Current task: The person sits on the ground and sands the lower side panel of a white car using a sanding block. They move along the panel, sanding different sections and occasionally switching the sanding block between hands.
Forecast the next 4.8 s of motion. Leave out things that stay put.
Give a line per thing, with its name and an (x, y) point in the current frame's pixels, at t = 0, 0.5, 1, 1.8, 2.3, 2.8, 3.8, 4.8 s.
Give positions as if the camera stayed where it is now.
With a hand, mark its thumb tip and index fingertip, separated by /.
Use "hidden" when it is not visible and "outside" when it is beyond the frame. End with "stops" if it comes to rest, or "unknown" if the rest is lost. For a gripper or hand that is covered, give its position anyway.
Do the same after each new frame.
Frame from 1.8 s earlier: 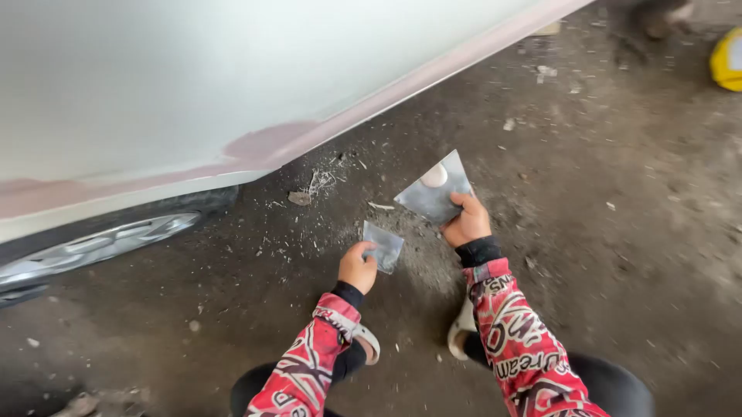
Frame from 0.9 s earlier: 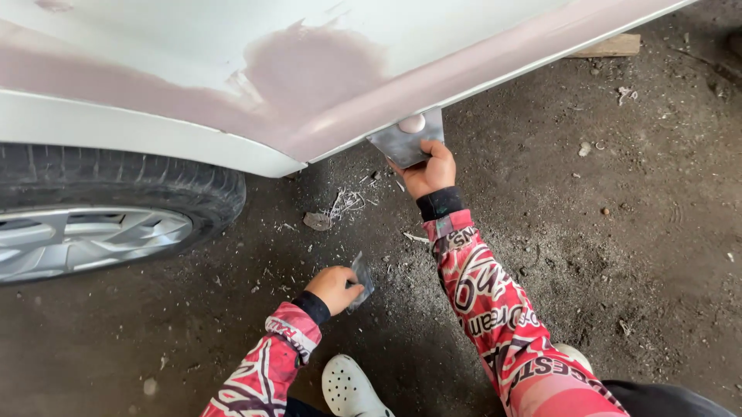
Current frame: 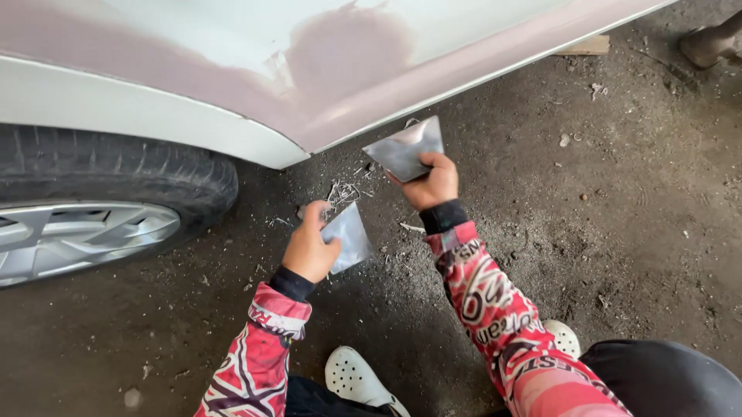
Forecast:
metal filler spreader: (407, 151) (395, 129) (425, 132) (370, 214) (364, 200) (397, 201) (493, 83) (482, 92)
metal filler spreader: (345, 239) (331, 232) (328, 217) (331, 213) (330, 210) (318, 179) (449, 195) (471, 173)
left hand: (335, 237)/(324, 205) (327, 233)/(322, 218) (301, 215)/(310, 204) (306, 212)/(311, 195) (322, 213)/(320, 195) (300, 181)/(299, 162) (445, 191)/(443, 181) (470, 172)/(463, 160)
right hand: (424, 152)/(413, 138) (409, 128)/(399, 118) (440, 138)/(428, 116) (385, 231)/(353, 201) (386, 227)/(351, 206) (410, 211)/(392, 180) (515, 82)/(498, 79) (497, 89)/(483, 84)

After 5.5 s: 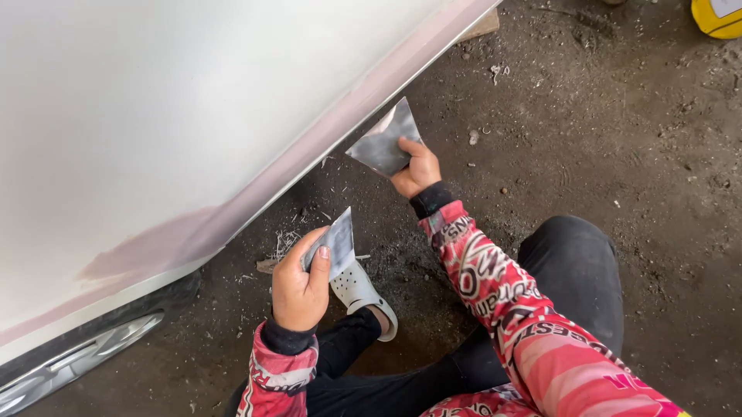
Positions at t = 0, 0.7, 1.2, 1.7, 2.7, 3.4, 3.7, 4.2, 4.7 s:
metal filler spreader: (387, 141) (377, 128) (436, 124) (450, 86) (473, 47) (489, 40) (486, 33) (487, 53) (482, 22)
metal filler spreader: (333, 246) (332, 237) (331, 238) (343, 244) (342, 237) (346, 236) (350, 236) (347, 230) (348, 225)
left hand: (326, 247)/(326, 230) (325, 240)/(323, 224) (322, 240)/(320, 223) (337, 243)/(332, 227) (335, 236)/(331, 222) (340, 236)/(336, 222) (343, 237)/(338, 223) (341, 233)/(336, 218) (342, 229)/(338, 213)
right hand: (403, 138)/(395, 130) (385, 121)/(376, 114) (454, 119)/(441, 113) (462, 82)/(458, 75) (486, 36)/(484, 34) (505, 36)/(500, 36) (499, 18)/(494, 17) (504, 46)/(501, 46) (492, 9)/(492, 11)

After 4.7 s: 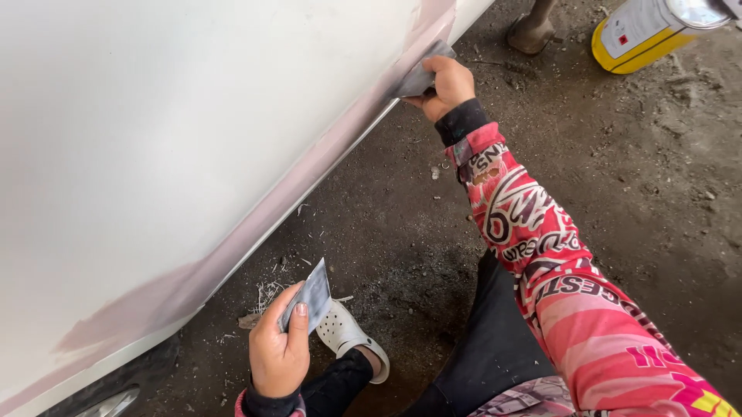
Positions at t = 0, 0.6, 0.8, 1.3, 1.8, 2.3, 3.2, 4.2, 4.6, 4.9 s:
metal filler spreader: (423, 73) (411, 73) (414, 68) (401, 74) (406, 116) (382, 112) (369, 128) (367, 131) (365, 162) (360, 155)
metal filler spreader: (308, 298) (312, 291) (310, 290) (309, 292) (307, 287) (305, 286) (305, 284) (309, 289) (297, 285) (296, 288)
right hand: (430, 62)/(432, 61) (414, 99)/(395, 76) (415, 91)/(398, 64) (407, 107)/(386, 78) (416, 112)/(414, 108) (390, 108)/(389, 104) (371, 124)/(373, 119) (368, 127)/(369, 118) (375, 158)/(370, 153) (368, 153)/(362, 148)

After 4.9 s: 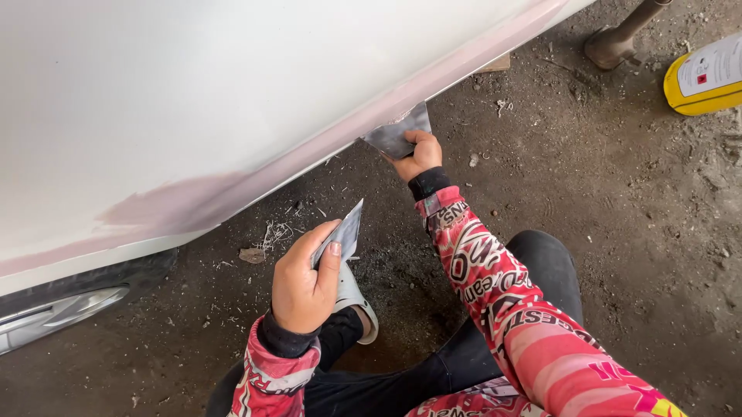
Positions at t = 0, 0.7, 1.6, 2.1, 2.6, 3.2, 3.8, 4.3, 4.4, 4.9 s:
metal filler spreader: (399, 132) (424, 136) (392, 112) (380, 116) (395, 194) (389, 230) (485, 53) (479, 54) (482, 50) (475, 78)
metal filler spreader: (340, 236) (336, 236) (324, 222) (299, 211) (342, 193) (373, 203) (332, 208) (317, 200) (322, 198) (332, 196)
left hand: (335, 242)/(334, 224) (329, 245)/(327, 225) (317, 228)/(316, 211) (285, 218)/(285, 203) (315, 193)/(319, 174) (353, 208)/(353, 188) (317, 217)/(311, 197) (303, 207)/(299, 188) (308, 206)/(301, 187) (318, 205)/(313, 187)
right hand: (409, 132)/(401, 126) (432, 146)/(430, 130) (398, 133)/(379, 105) (383, 143)/(367, 115) (411, 210)/(379, 177) (408, 263)/(373, 243) (459, 87)/(472, 52) (461, 91)/(462, 58) (462, 89)/(466, 52) (461, 110)/(461, 80)

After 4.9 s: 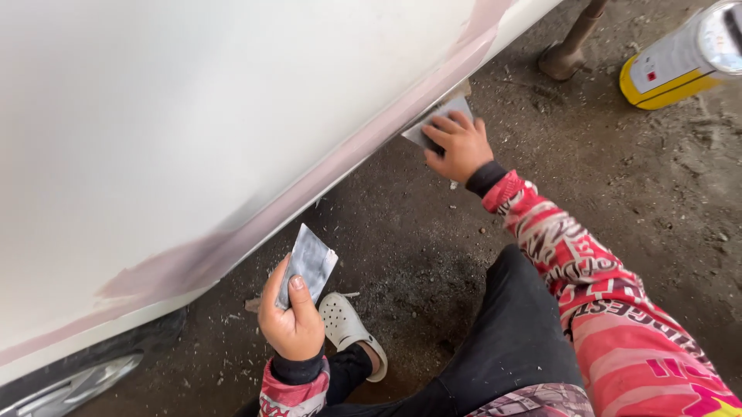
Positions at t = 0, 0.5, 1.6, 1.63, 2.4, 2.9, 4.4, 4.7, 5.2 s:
metal filler spreader: (438, 124) (436, 98) (446, 89) (451, 87) (433, 122) (385, 142) (381, 174) (372, 172) (344, 191)
metal filler spreader: (307, 265) (317, 248) (320, 250) (319, 247) (307, 259) (281, 310) (350, 331) (347, 333) (341, 327)
left hand: (294, 277)/(288, 259) (305, 260)/(299, 241) (312, 261)/(306, 241) (312, 261)/(306, 241) (298, 274)/(290, 254) (272, 328)/(261, 307) (348, 343)/(345, 320) (347, 344)/(344, 324) (341, 351)/(337, 328)
right hand: (431, 154)/(425, 127) (453, 85)/(448, 83) (466, 78)/(462, 71) (469, 81)/(463, 73) (445, 126)/(439, 104) (389, 160)/(372, 139) (391, 172)/(386, 165) (375, 167)/(373, 161) (353, 190)/(350, 183)

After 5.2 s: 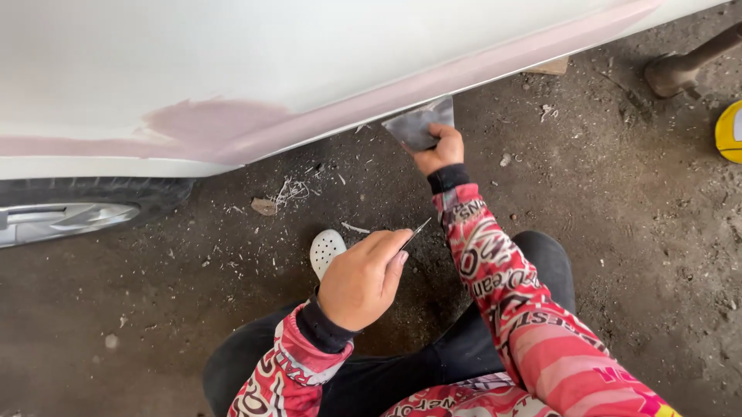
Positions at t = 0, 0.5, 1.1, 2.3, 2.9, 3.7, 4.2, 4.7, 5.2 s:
metal filler spreader: (420, 124) (432, 106) (419, 235) (440, 123) (469, 141) (492, 103) (506, 182) (562, 272) outside
metal filler spreader: (413, 234) (406, 234) (364, 234) (376, 217) (382, 212) (392, 203) (426, 204) (493, 214) (670, 359)
left hand: (403, 255)/(407, 233) (397, 255)/(400, 235) (337, 236)/(338, 211) (349, 212)/(357, 193) (352, 207)/(359, 189) (366, 198)/(371, 179) (396, 197)/(402, 183) (484, 201)/(485, 190) (639, 383)/(622, 305)
right hand: (432, 126)/(427, 119) (446, 111)/(436, 92) (425, 251)/(403, 217) (458, 119)/(449, 111) (486, 141)/(483, 134) (515, 104)/(511, 90) (511, 218)/(529, 159) (554, 292)/(567, 257) outside

